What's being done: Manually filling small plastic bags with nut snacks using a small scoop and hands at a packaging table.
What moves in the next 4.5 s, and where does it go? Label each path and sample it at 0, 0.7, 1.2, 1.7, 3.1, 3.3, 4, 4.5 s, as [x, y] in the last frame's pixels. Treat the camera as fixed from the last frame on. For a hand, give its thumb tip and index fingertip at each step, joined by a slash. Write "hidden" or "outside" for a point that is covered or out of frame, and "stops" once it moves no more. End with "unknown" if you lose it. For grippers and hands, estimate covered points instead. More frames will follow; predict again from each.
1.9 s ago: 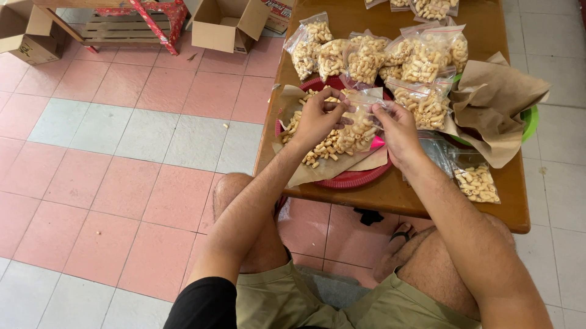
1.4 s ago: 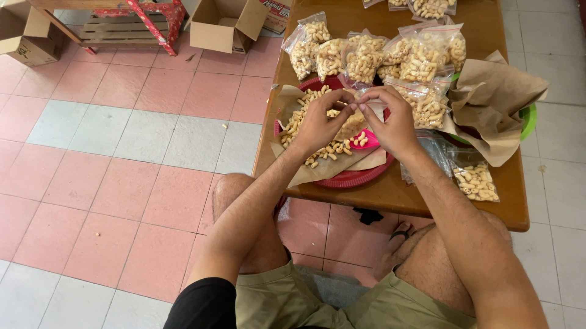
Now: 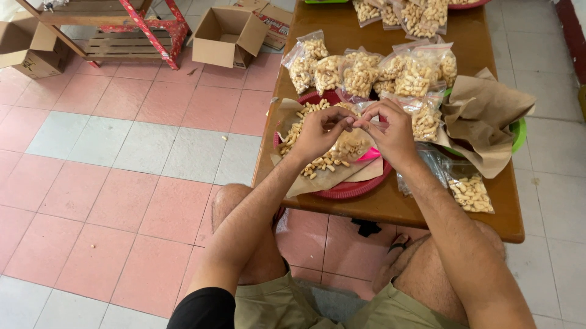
clear zip bag of nut snacks: [351, 141] [348, 132] [345, 129] [348, 142] [348, 137] [350, 133] [351, 127] [378, 140]
left hand: [351, 118]/[356, 116] [340, 112]/[345, 110] [333, 110]/[338, 108] [347, 120]/[351, 118] [345, 114]/[350, 112] [346, 115]/[351, 115] [343, 111]/[348, 110] [354, 120]/[357, 110]
right hand: [350, 124]/[364, 125] [362, 114]/[368, 111] [368, 109]/[370, 107] [352, 123]/[355, 120] [369, 123]/[369, 122] [368, 125]/[369, 124] [378, 116]/[380, 117] [396, 133]/[392, 131]

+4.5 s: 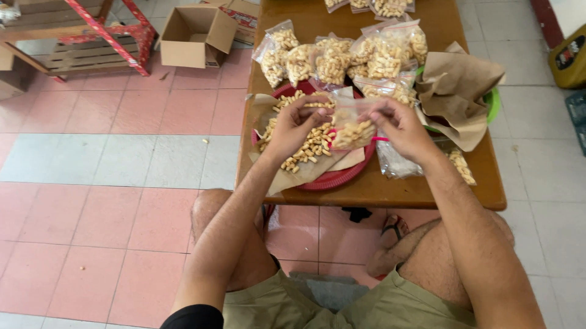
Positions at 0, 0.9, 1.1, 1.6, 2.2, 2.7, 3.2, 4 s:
clear zip bag of nut snacks: [353, 126] [456, 168] stops
clear zip bag: hidden hidden hidden hidden [388, 111] [327, 112] [312, 108] [302, 126]
left hand: [326, 109]/[328, 97] [316, 108]/[314, 93] [306, 108]/[305, 94] [314, 115]/[314, 102] [331, 120]/[325, 98] [329, 97]/[325, 89] [324, 116]/[316, 90] [307, 143]/[302, 116]
right hand: [370, 118]/[366, 116] [400, 165]/[404, 158] [402, 160]/[402, 154] [392, 155]/[401, 147] [412, 118]/[402, 114] [349, 102]/[351, 82] [314, 111]/[316, 111] [330, 120]/[330, 114]

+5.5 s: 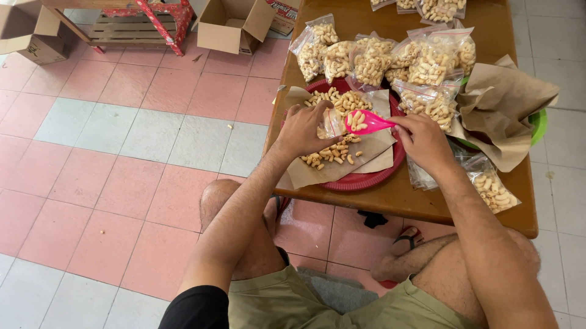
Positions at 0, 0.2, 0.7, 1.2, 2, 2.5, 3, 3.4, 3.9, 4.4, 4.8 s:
clear zip bag: [331, 125] [338, 126] [333, 103] [327, 96] [347, 122] [343, 112] [344, 113] [342, 128] [355, 116] [344, 118] [339, 126]
pink plastic scoop: [368, 122] [367, 119] [363, 92] [377, 135] [367, 118] [393, 141] [361, 147] [379, 115] [401, 94] [359, 149] [372, 120]
left hand: [342, 140]/[330, 109] [342, 144]/[335, 108] [350, 114]/[335, 88] [348, 105]/[331, 83] [355, 139]/[341, 111] [361, 108]/[357, 87] [359, 126]/[352, 107] [350, 144]/[336, 120] [369, 121]/[369, 104] [344, 99]/[357, 82] [348, 138]/[338, 119]
right hand: [398, 128]/[388, 122] [395, 128]/[387, 122] [398, 111]/[387, 104] [402, 137]/[393, 139] [398, 128]/[387, 118] [419, 142]/[408, 143] [383, 148]/[375, 146] [410, 127]/[400, 117] [419, 109]/[424, 95] [374, 148]/[367, 145] [396, 128]/[388, 121]

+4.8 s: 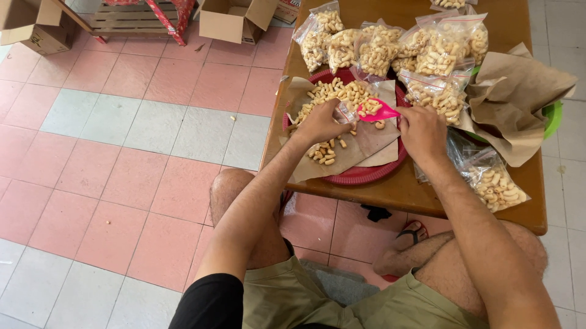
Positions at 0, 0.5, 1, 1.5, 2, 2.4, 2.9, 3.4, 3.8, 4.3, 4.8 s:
clear zip bag: [342, 117] [345, 115] [352, 101] [346, 107] [345, 117] [350, 108] [344, 106] [334, 122] [343, 119] [340, 100] [332, 105]
pink plastic scoop: [377, 111] [371, 100] [404, 98] [363, 134] [386, 92] [402, 93] [370, 129] [381, 95] [390, 80] [345, 158] [377, 112]
left hand: [352, 130]/[342, 110] [358, 129]/[347, 107] [363, 105]/[359, 83] [360, 99]/[361, 75] [354, 132]/[347, 111] [367, 114]/[361, 91] [356, 92]/[358, 68] [351, 133]/[355, 114] [362, 126]/[365, 107] [346, 86]/[342, 64] [347, 113]/[346, 92]
right hand: [402, 120]/[394, 113] [404, 113]/[394, 101] [422, 110]/[425, 95] [379, 135]/[373, 130] [414, 105]/[406, 95] [421, 105]/[423, 92] [386, 130]/[380, 123] [413, 112]/[403, 103] [416, 94]/[416, 85] [366, 153]/[360, 150] [403, 122]/[395, 116]

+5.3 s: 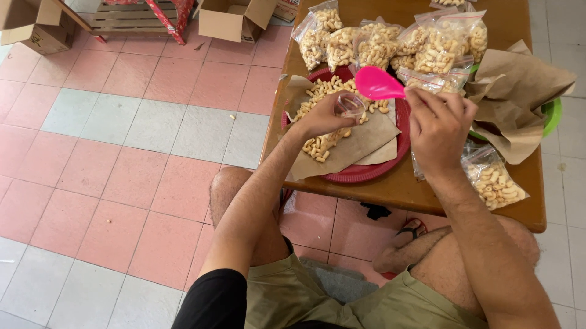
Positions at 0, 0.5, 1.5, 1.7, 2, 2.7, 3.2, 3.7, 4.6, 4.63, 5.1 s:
clear zip bag: [342, 117] [342, 98] [344, 120] [348, 113] [337, 100] [337, 118] [345, 111] [334, 103] [345, 115] [345, 113] [340, 119]
pink plastic scoop: [378, 84] [345, 155] [382, 84] [398, 115] [349, 150] [376, 88] [407, 109] [359, 126] [390, 85] [394, 88] [363, 143]
left hand: [358, 126]/[358, 103] [341, 81]/[346, 57] [358, 130]/[360, 107] [360, 114]/[360, 86] [340, 83]/[339, 59] [346, 127]/[345, 107] [361, 113]/[359, 88] [352, 103]/[345, 77] [362, 121]/[362, 97] [361, 119]/[362, 95] [346, 111]/[358, 74]
right hand: [416, 101]/[406, 93] [367, 150]/[361, 146] [418, 100]/[409, 92] [421, 121]/[417, 121] [372, 147]/[367, 143] [406, 103]/[399, 93] [426, 118]/[421, 113] [380, 130]/[374, 127] [423, 99]/[415, 92] [423, 104]/[417, 97] [368, 150]/[374, 113]

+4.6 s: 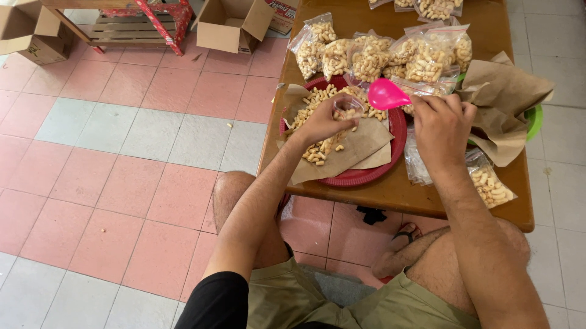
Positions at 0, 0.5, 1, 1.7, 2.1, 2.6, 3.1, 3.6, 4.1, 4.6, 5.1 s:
clear zip bag: [342, 119] [338, 124] [340, 114] [337, 100] [338, 98] [325, 108] [330, 110] [337, 112] [328, 100] stops
pink plastic scoop: [388, 95] [360, 147] [351, 145] [357, 143] [357, 141] [333, 150] [370, 103] [364, 73] [347, 164] [341, 141] [377, 104]
left hand: [357, 125]/[358, 102] [344, 116]/[355, 81] [353, 98]/[355, 72] [358, 105]/[348, 83] [345, 113]/[346, 90] [329, 120]/[324, 95] [334, 120]/[327, 103] [350, 114]/[352, 105] [346, 102]/[343, 86] [341, 101]/[337, 85] [336, 108]/[334, 95]
right hand: [415, 109]/[409, 103] [365, 153]/[369, 118] [343, 138]/[343, 121] [369, 146]/[371, 147] [375, 158]/[372, 141] [353, 154]/[349, 152] [396, 115]/[388, 107] [387, 85]/[386, 72] [368, 162]/[363, 164] [362, 141]/[355, 141] [400, 112]/[396, 103]

